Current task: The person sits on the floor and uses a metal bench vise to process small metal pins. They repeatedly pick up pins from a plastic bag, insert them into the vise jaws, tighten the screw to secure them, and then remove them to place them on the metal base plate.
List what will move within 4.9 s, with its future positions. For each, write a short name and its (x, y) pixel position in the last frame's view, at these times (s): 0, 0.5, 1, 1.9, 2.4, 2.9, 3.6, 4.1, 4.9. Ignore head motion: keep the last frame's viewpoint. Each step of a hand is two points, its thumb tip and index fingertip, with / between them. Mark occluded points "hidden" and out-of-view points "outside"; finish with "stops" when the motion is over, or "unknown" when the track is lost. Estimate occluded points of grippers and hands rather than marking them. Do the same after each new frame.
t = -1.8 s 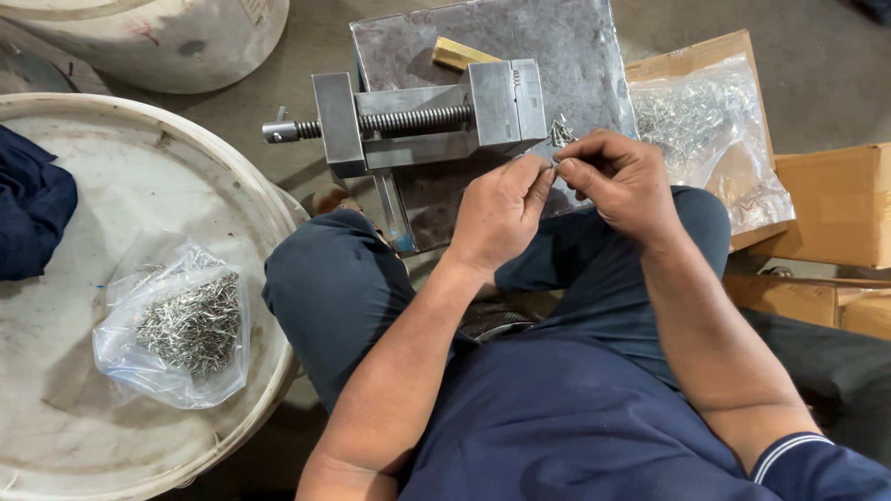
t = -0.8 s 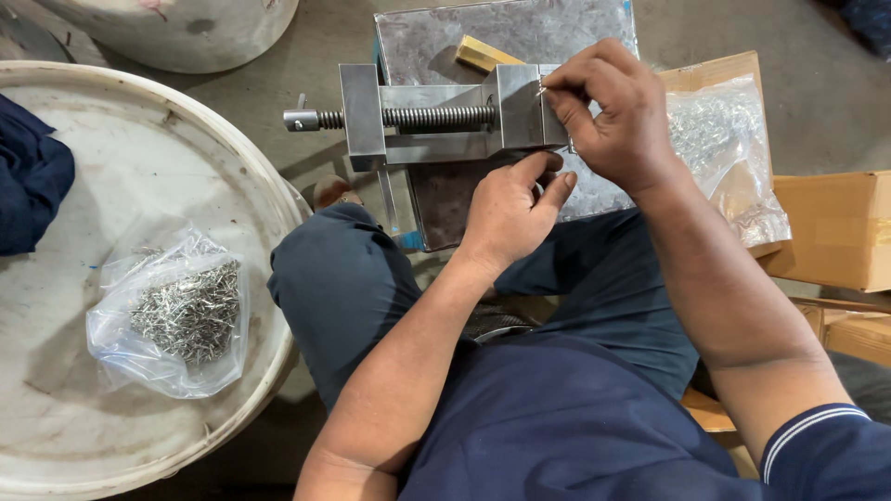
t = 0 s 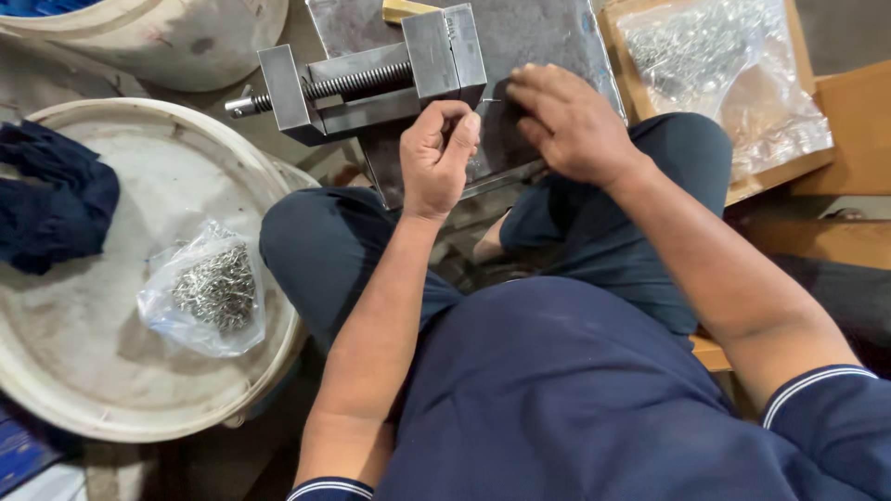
left hand: (475, 120)/(477, 122) (479, 127)/(479, 130) (487, 135)/(482, 124) (512, 152)/(509, 144) (512, 152)/(505, 140) (513, 149)/(507, 139) (524, 151)/(513, 141) (532, 152)/(521, 137) (528, 132)/(523, 133)
right hand: (521, 125)/(512, 82) (504, 125)/(498, 93) (516, 114)/(520, 106) (540, 97)/(543, 89) (519, 20)/(520, 17) (539, 22)/(530, 4) (586, 100)/(587, 77) (566, 106)/(572, 98) (547, 111)/(546, 118)

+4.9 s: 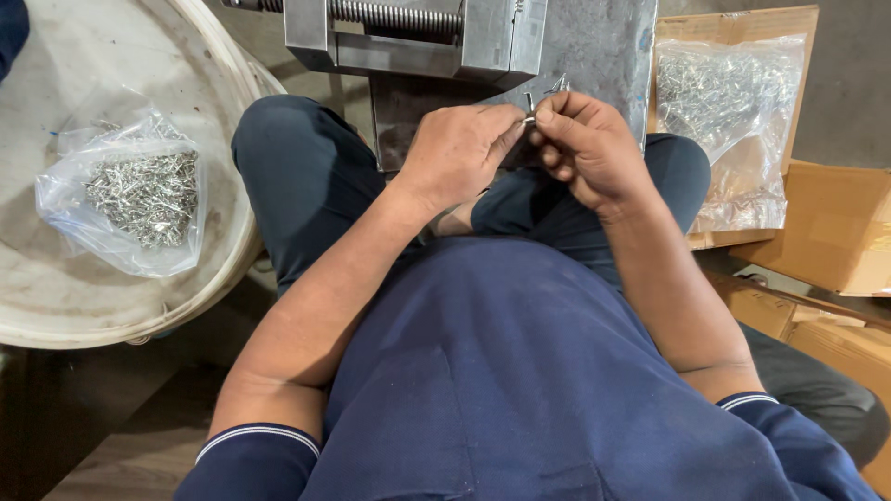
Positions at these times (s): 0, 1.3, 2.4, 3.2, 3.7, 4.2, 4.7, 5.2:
small metal pin: (529, 120) (527, 13) hidden hidden hidden hidden hidden hidden
small metal pin: hidden (499, 101) (539, 70) (524, 14) hidden hidden hidden hidden
small metal pin: hidden hidden hidden hidden (516, 132) (538, 15) (534, 5) (533, 0)
left hand: (521, 128)/(515, 127) (497, 110)/(495, 127) (506, 127)/(499, 144) (505, 126)/(499, 143) (509, 136)/(503, 152) (510, 135)/(502, 134) stops
right hand: (546, 111)/(543, 117) (539, 15)/(548, 4) (546, 74)/(553, 68) (548, 20)/outside (522, 138)/(526, 125) (549, 17)/(559, 7) (547, 3)/outside outside

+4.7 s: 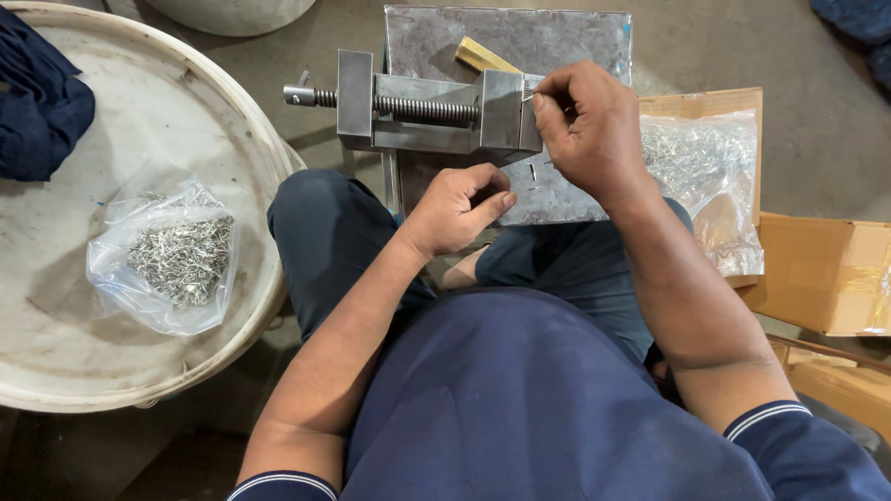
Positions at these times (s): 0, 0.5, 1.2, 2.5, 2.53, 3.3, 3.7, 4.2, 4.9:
small metal pin: hidden hidden hidden hidden hidden (515, 195) (512, 193) (526, 104) (527, 102)
left hand: (513, 200)/(505, 197) (511, 200)/(505, 199) (511, 190)/(506, 194) (498, 179)/(487, 182) (498, 180)/(487, 182) (512, 207)/(501, 205) (512, 204)/(500, 204) (508, 201)/(504, 189) (510, 201)/(505, 190)
right hand: (539, 96)/(548, 92) (538, 94)/(546, 89) (552, 185)/(555, 176) (530, 196)/(527, 180) (533, 196)/(530, 179) (525, 189)/(522, 193) (521, 195)/(527, 188) (538, 106)/(546, 101) (540, 109)/(544, 97)

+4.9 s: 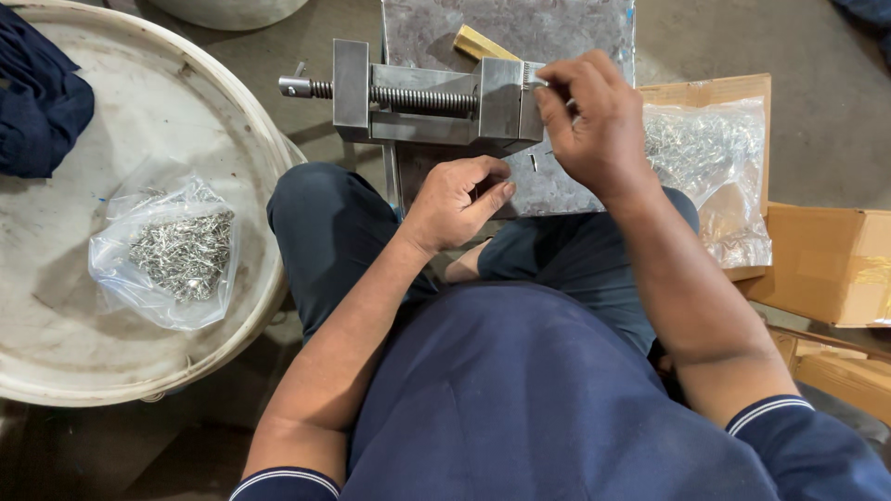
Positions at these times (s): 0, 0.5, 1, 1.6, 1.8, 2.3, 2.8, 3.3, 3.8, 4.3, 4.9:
small metal pin: hidden hidden hidden hidden (545, 106) (531, 94) hidden hidden hidden hidden hidden
small metal pin: hidden hidden hidden hidden hidden hidden hidden hidden (523, 183) (538, 157) (525, 101)
right hand: (542, 92)/(546, 80) (538, 162)/(538, 149) (529, 180)/(532, 168) (536, 174)/(543, 167) (554, 113)/(560, 108) (539, 97)/(540, 89) (579, 123)/(581, 113) (556, 165)/(560, 153) (537, 181)/(535, 184) (541, 159)/(550, 156) (536, 105)/(541, 94)

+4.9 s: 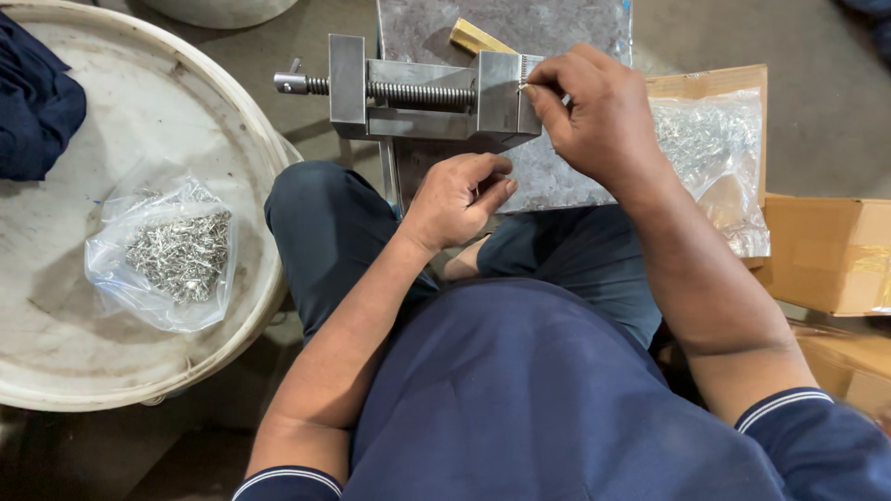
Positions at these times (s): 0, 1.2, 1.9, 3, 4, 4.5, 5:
small metal pin: hidden hidden (509, 172) (516, 92) (516, 93) (515, 90) hidden
right hand: (533, 91)/(538, 79) (564, 145)/(563, 134) (519, 167)/(524, 164) (531, 92)/(533, 87) (526, 95)/(528, 88) (524, 95)/(525, 85) (585, 145)/(589, 135)

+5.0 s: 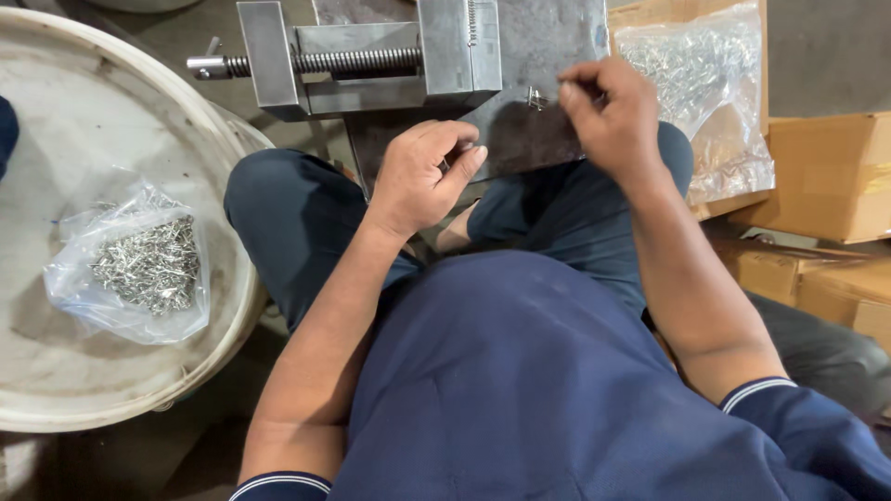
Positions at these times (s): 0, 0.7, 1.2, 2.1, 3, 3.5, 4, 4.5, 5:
small metal pin: hidden hidden (526, 107) (467, 42) (464, 55) (469, 59) hidden hidden hidden
left hand: (480, 154)/(473, 139) (485, 150)/(476, 138) (481, 154)/(473, 130) (463, 149)/(460, 140) (466, 150)/(460, 139) (471, 148)/(464, 141) (466, 146)/(461, 139) (469, 147)/(461, 138) (476, 152)/(468, 138)
right hand: (565, 85)/(568, 73) (539, 112)/(546, 105) (535, 113)/(535, 120) (481, 43)/(491, 39) (473, 55)/(483, 49) (483, 63)/(484, 50) (533, 107)/(537, 93) (511, 101)/(516, 89) (520, 104)/(531, 95)

